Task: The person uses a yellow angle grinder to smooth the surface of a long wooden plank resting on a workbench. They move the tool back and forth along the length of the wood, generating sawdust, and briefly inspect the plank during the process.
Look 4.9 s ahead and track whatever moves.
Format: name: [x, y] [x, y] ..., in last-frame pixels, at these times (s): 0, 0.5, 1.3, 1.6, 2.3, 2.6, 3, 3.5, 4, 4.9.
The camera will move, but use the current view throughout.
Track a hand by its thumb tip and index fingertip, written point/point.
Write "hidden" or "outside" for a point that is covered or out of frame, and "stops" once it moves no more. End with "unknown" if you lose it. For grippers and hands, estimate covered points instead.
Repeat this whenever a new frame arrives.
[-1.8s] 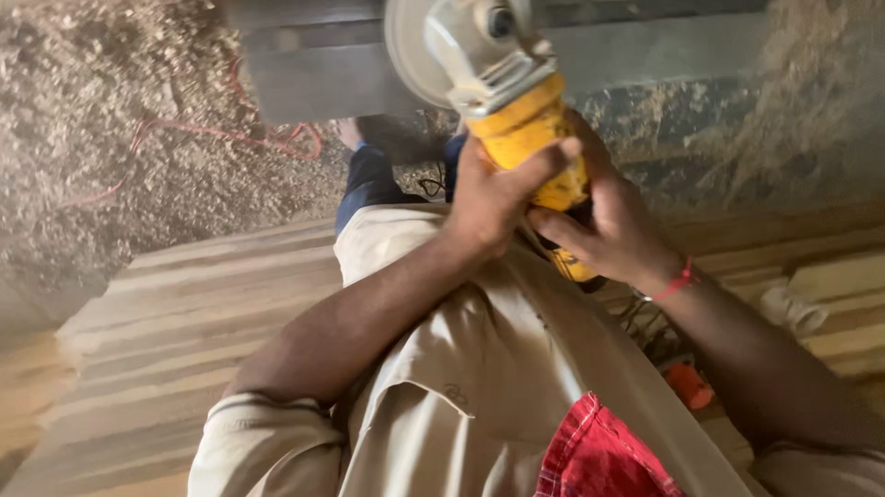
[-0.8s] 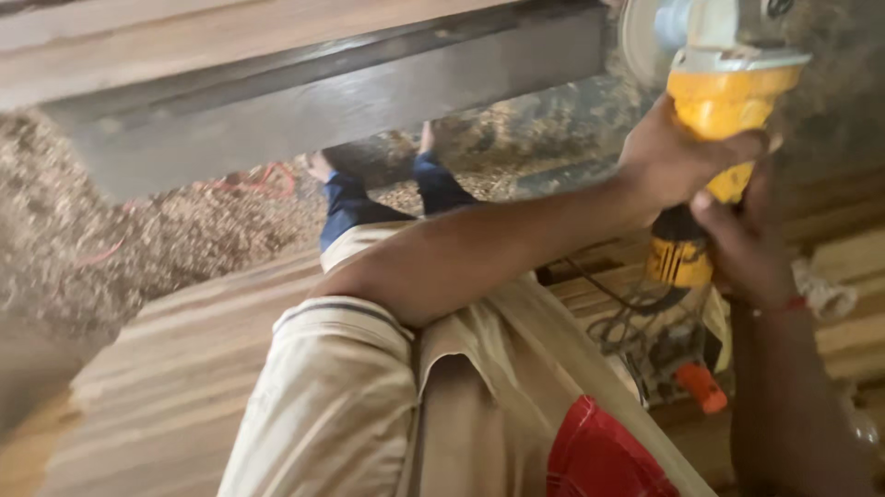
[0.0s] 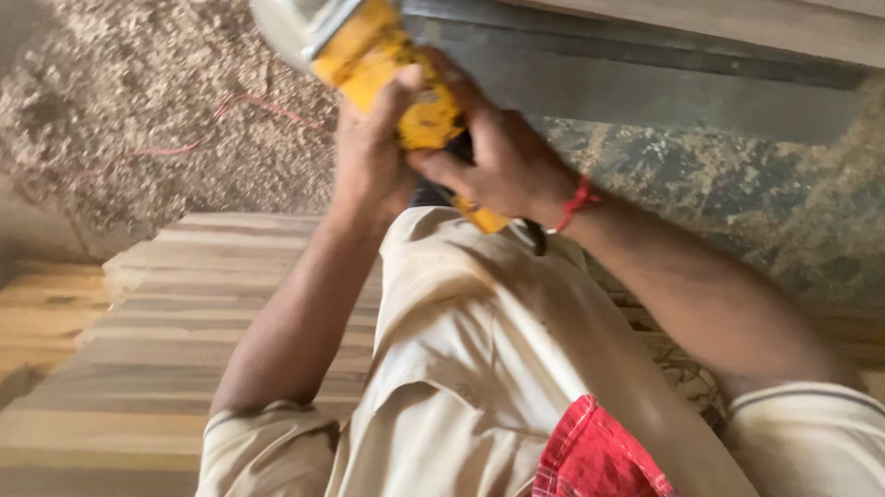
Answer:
yellow angle grinder: [376, 66] [750, 138] outside [631, 120] [473, 122] [721, 155] [884, 172] outside [719, 158] [391, 97]
left hand: [412, 81]/[413, 54] [784, 169]/[777, 142] outside [677, 143]/[665, 114] [521, 143]/[513, 114] [761, 185]/[744, 158] outside outside [765, 186]/[739, 148] [429, 118]/[432, 93]
right hand: [422, 166]/[436, 48] [731, 223]/[791, 140] [878, 229]/outside [643, 206]/[670, 109] [507, 216]/[533, 108] [712, 238]/[763, 151] [865, 248]/outside outside [721, 238]/[761, 155] [435, 195]/[458, 83]

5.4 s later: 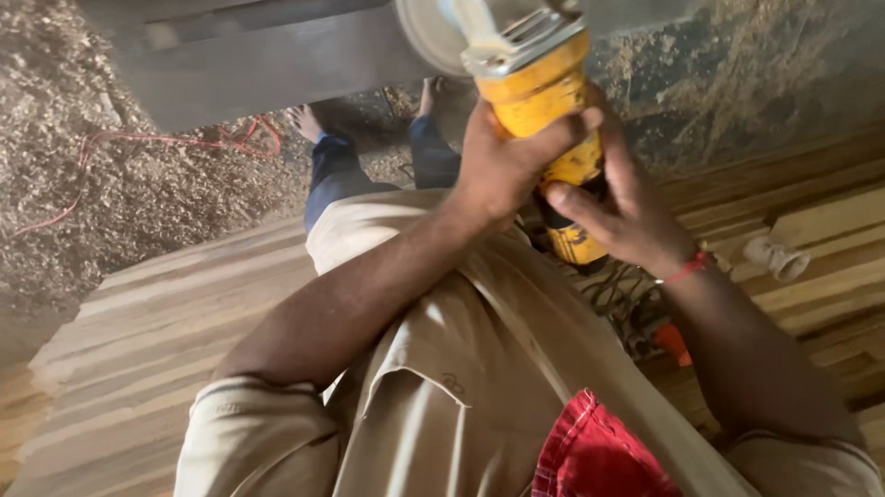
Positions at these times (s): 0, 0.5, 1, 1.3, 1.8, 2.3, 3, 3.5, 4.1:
yellow angle grinder: [536, 97] [781, 86] [862, 73] [684, 96] [191, 124] [145, 107] [669, 84] [873, 60] [811, 69]
left hand: [582, 125]/[571, 96] [829, 119]/[788, 79] outside/[853, 66] [734, 130]/[707, 84] [229, 131]/[235, 92] [189, 126]/[196, 86] [713, 115]/[694, 86] outside/[864, 61] [860, 103]/[819, 72]
right hand: [552, 193]/[580, 85] [771, 168]/[807, 89] [834, 154]/[873, 89] [680, 186]/[723, 100] [276, 209]/[234, 85] [247, 203]/[216, 73] [665, 174]/[704, 81] [848, 142]/outside [787, 158]/[819, 90]

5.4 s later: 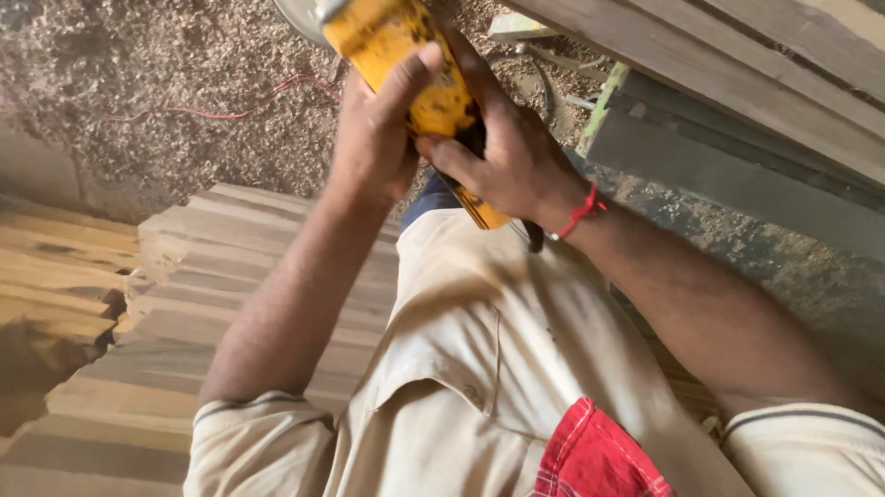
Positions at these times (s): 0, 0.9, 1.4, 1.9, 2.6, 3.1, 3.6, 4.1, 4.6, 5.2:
yellow angle grinder: [394, 55] [638, 158] [458, 92] [522, 93] [738, 191] [333, 45] [632, 161] [873, 251] outside [833, 249]
left hand: [423, 61]/[425, 39] [677, 186]/[656, 153] [491, 113]/[487, 77] [564, 117]/[553, 83] [765, 231]/[727, 174] [373, 66]/[375, 43] [667, 190]/[658, 161] outside/[883, 254] outside [856, 288]/[843, 268]
right hand: [426, 148]/[452, 28] [636, 237]/[663, 168] [480, 192]/[514, 67] [530, 190]/[579, 82] [701, 269]/[736, 217] [370, 156]/[405, 32] [623, 241]/[680, 155] [851, 312]/outside outside [821, 313]/[855, 261]

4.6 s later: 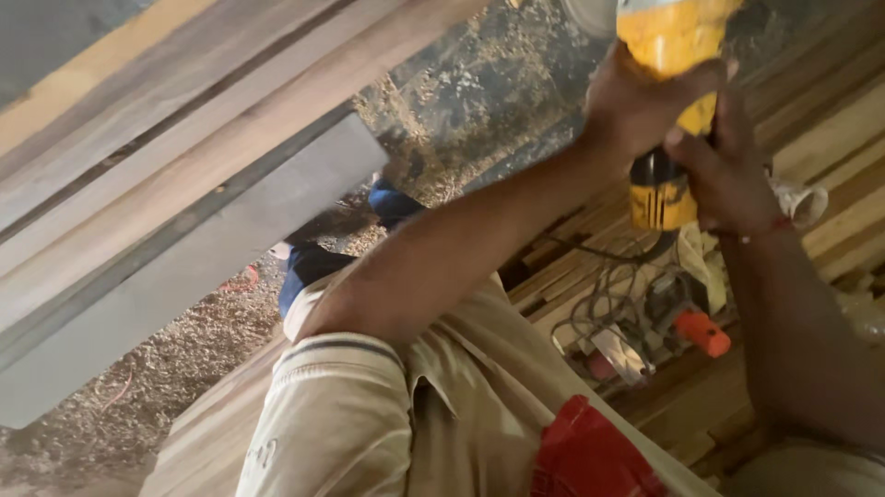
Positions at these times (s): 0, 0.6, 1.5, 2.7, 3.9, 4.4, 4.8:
yellow angle grinder: [672, 47] [379, 222] [670, 47] outside [57, 391] [300, 249] [434, 179]
left hand: [724, 77]/[695, 51] [433, 242]/[423, 215] [723, 71]/[695, 59] outside [89, 400]/[89, 363] [340, 270]/[329, 228] [475, 206]/[458, 167]
right hand: [668, 139]/[682, 72] [421, 298]/[425, 199] [672, 135]/[689, 72] [73, 450]/outside [144, 437]/[76, 359] [343, 323]/[326, 233] [457, 263]/[466, 168]

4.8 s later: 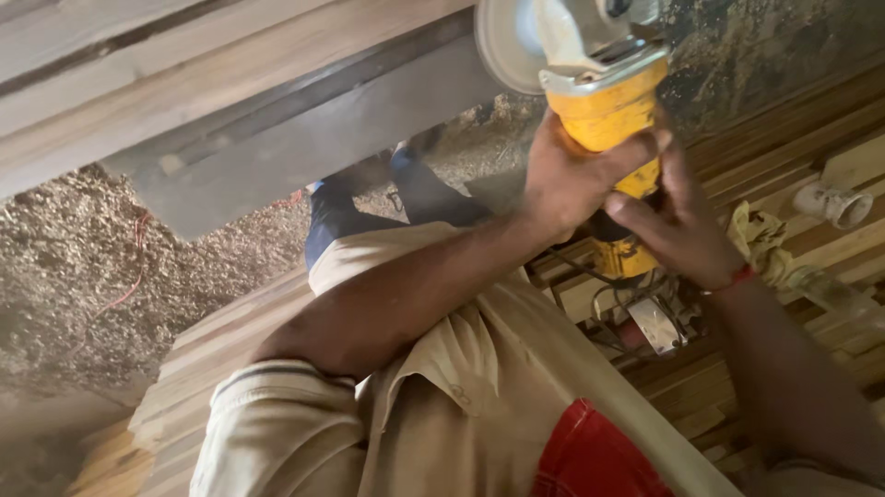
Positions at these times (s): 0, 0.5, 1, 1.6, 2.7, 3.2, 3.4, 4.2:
yellow angle grinder: [608, 110] [820, 33] [734, 60] [194, 227] [634, 106] [863, 54] [844, 54] [338, 192]
left hand: [656, 142]/[632, 104] [874, 73]/[842, 55] [790, 94]/[751, 65] [239, 243]/[235, 204] [687, 135]/[663, 106] outside/[865, 55] outside/[852, 69] [387, 210]/[379, 173]
right hand: [610, 202]/[645, 104] [807, 122]/[833, 41] [727, 153]/[751, 71] [275, 298]/[226, 195] [631, 191]/[654, 120] [837, 109]/[851, 62] [823, 121]/[845, 60] [384, 268]/[359, 165]

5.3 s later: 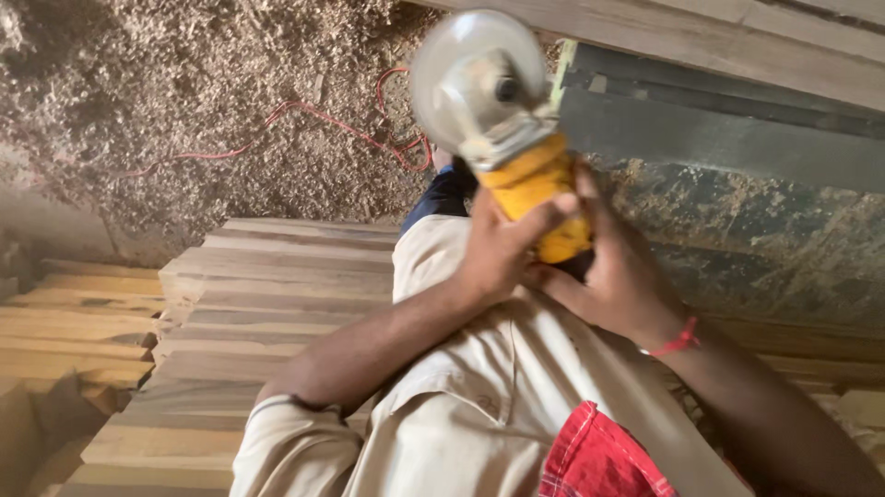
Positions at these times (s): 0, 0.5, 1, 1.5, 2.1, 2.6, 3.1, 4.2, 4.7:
yellow angle grinder: [526, 177] [553, 138] [827, 223] [403, 120] [548, 134] [854, 212] outside outside [705, 175]
left hand: [562, 204]/[559, 165] [595, 166]/[588, 136] [860, 265]/[827, 206] [444, 145]/[447, 104] [589, 166]/[585, 132] [883, 252]/[869, 216] outside outside [749, 211]/[737, 174]
right hand: [526, 273]/[579, 154] [555, 243]/[619, 122] [747, 296]/[836, 237] [444, 225]/[473, 96] [553, 244]/[616, 126] [789, 287]/outside outside outside [689, 268]/[772, 164]

